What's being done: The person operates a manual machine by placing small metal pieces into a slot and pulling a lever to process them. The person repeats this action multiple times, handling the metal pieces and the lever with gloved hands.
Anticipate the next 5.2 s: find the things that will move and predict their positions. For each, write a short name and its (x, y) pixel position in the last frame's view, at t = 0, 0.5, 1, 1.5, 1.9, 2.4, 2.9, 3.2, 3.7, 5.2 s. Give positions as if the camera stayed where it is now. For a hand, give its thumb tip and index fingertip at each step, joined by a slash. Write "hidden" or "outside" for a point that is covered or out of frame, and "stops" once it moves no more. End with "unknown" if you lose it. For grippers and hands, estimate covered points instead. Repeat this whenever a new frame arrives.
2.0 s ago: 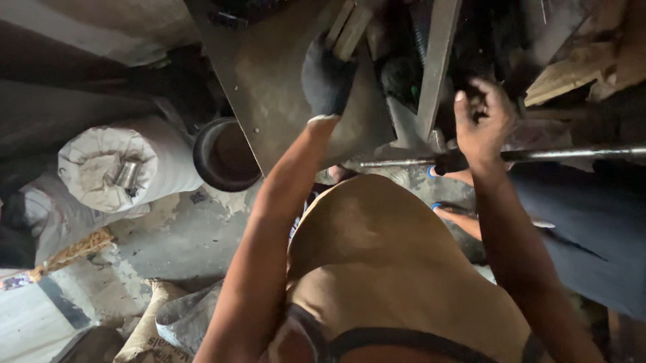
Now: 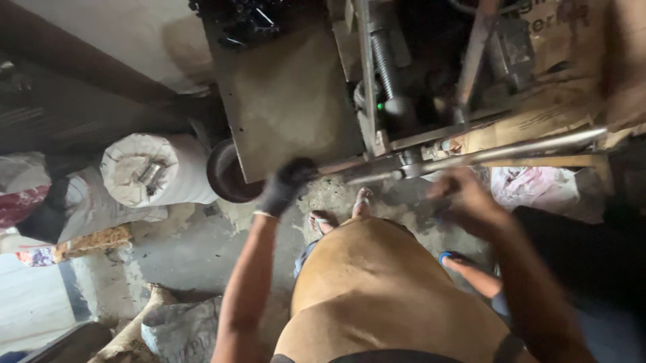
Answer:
long steel lever bar: (412, 169) (415, 164) (404, 160) (411, 163) (405, 170) (410, 167) (419, 169) (420, 168) (422, 168) (425, 161)
left hand: (311, 173)/(312, 161) (353, 203)/(333, 205) (333, 196)/(314, 188) (362, 191)/(352, 190) (357, 196)/(348, 193) (368, 191)/(353, 195) (374, 189)/(360, 193) (377, 187)/(363, 193) (380, 186)/(365, 192) (375, 184)/(364, 184)
right hand: (436, 205)/(435, 190) (594, 84)/(591, 97) (551, 107)/(543, 114) (582, 92)/(585, 86) (543, 21)/(551, 10) (537, 17)/(539, 12) (542, 15)/(541, 11) (543, 14)/(541, 12) (544, 13)/(540, 9) (542, 28)/(537, 27)

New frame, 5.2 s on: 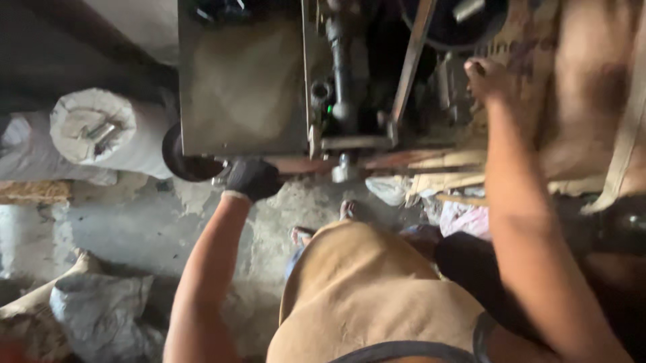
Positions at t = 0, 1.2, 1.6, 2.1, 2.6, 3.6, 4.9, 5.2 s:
long steel lever bar: (345, 172) (348, 176) (352, 178) (352, 166) (353, 167) (363, 174) (294, 158) (294, 158)
left hand: (279, 180)/(270, 178) (250, 174)/(244, 175) (249, 173)/(242, 170) (254, 170)/(246, 168) (252, 174)/(244, 177) (211, 138)/(215, 132) (290, 16)/(268, 3) (229, 92)/(204, 61)
right hand: (470, 67)/(470, 66) (449, 36)/(451, 31) (367, 2)/outside (511, 13)/(519, 1) (497, 143)/(483, 142) (408, 168)/(410, 166) outside/(374, 4) (315, 100)/(314, 98)

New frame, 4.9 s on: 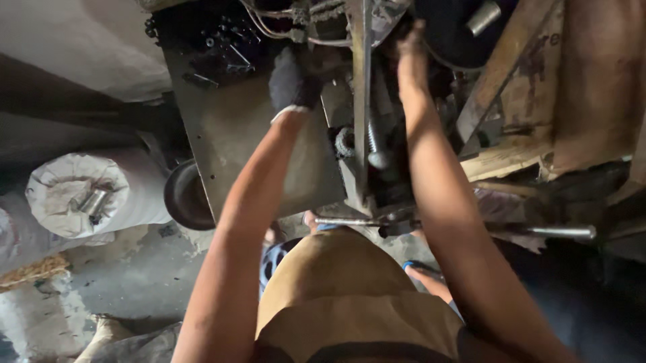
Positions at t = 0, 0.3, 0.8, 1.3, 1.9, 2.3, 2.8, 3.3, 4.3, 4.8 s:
metal mold half with pins: hidden (269, 152) hidden hidden hidden hidden (254, 205) (249, 205) (241, 206) (256, 199)
square metal mold plate with cavities: hidden (280, 149) hidden hidden hidden (304, 178) (282, 177) stops
left hand: (327, 71)/(296, 58) (284, 168)/(252, 145) (307, 168)/(280, 123) (324, 158)/(325, 110) (315, 174)/(319, 135) (306, 190)/(312, 151) (275, 212)/(248, 180) (282, 186)/(270, 153) (256, 207)/(218, 178) (274, 224)/(236, 184)
right hand: (416, 24)/(398, 33) (414, 184)/(397, 171) (402, 181)/(410, 192) (398, 177)/(410, 194) (398, 171)/(411, 190) (396, 171)/(407, 187) (358, 204)/(359, 197) (304, 153)/(311, 143) (305, 94)/(306, 85) (319, 175)/(287, 146)

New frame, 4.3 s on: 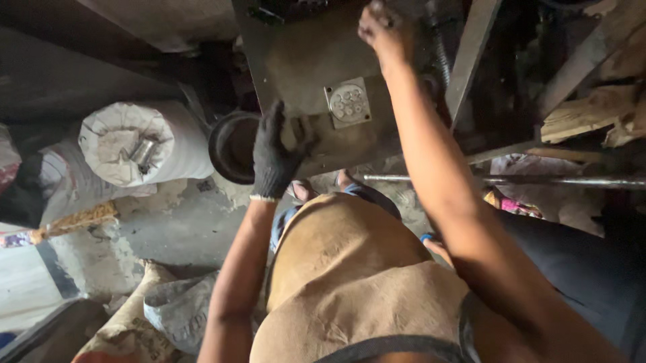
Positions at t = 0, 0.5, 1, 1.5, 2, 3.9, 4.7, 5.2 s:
long steel lever bar: (478, 179) (478, 179) (478, 179) (478, 179) (478, 179) (454, 169) (461, 161) (456, 163)
metal mold half with pins: (299, 131) (310, 130) (314, 114) (334, 114) (392, 23) hidden hidden hidden
square metal mold plate with cavities: (347, 103) (346, 103) (342, 130) (346, 122) (411, 25) hidden hidden hidden
left hand: (314, 134)/(277, 98) (328, 157)/(290, 113) (319, 144)/(302, 88) (346, 133)/(317, 109) (408, 37)/(385, 14) (339, 169)/(340, 159) (373, 188)/(351, 182) (390, 203)/(366, 186)
right hand: (369, 13)/(370, 4) (375, 111)/(344, 75) (334, 142)/(337, 87) (362, 146)/(375, 111) (494, 116)/(506, 111) (439, 197)/(427, 189) outside/(640, 87) (587, 113)/(581, 110)

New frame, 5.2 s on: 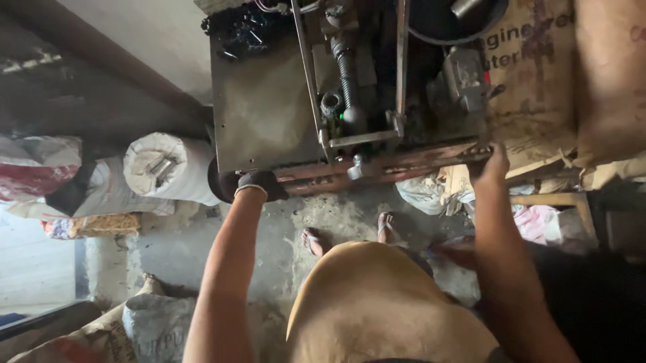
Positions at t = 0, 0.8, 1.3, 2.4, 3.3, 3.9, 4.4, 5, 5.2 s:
left hand: (289, 196)/(276, 182) (292, 195)/(287, 195) (301, 192)/(292, 194) (305, 189)/(294, 193) (307, 189)/(294, 192) (306, 184)/(297, 189) (307, 190)/(300, 189) (307, 184)/(296, 181) (299, 191)/(287, 184)
right hand: (485, 138)/(483, 137) (459, 58)/(463, 54) (463, 52)/(465, 48) (465, 50)/(466, 49) (468, 47)/(469, 46) (484, 38)/(479, 33) (493, 110)/(488, 101) (496, 105)/(497, 100) (495, 99)/(498, 99)

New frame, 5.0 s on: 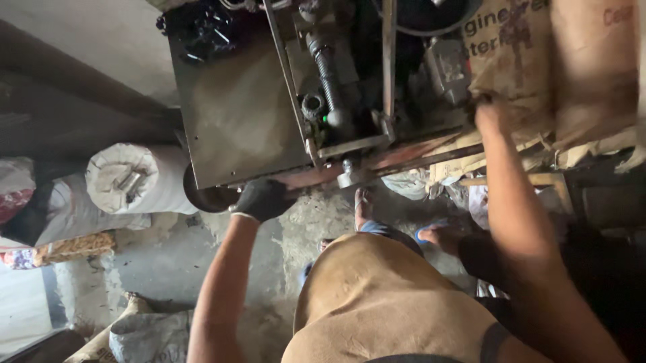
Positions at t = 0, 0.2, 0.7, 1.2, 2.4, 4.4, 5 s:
long steel lever bar: (349, 178) (354, 178) (363, 182) (364, 181) (358, 191) (366, 167) (370, 164)
small steel cup: outside outside outside outside (427, 10) outside outside
right hand: (480, 96)/(481, 89) (479, 89)/(481, 88) (486, 97)/(476, 96) (491, 97)/(487, 91) outside/(437, 5) outside (477, 32)/(480, 30)

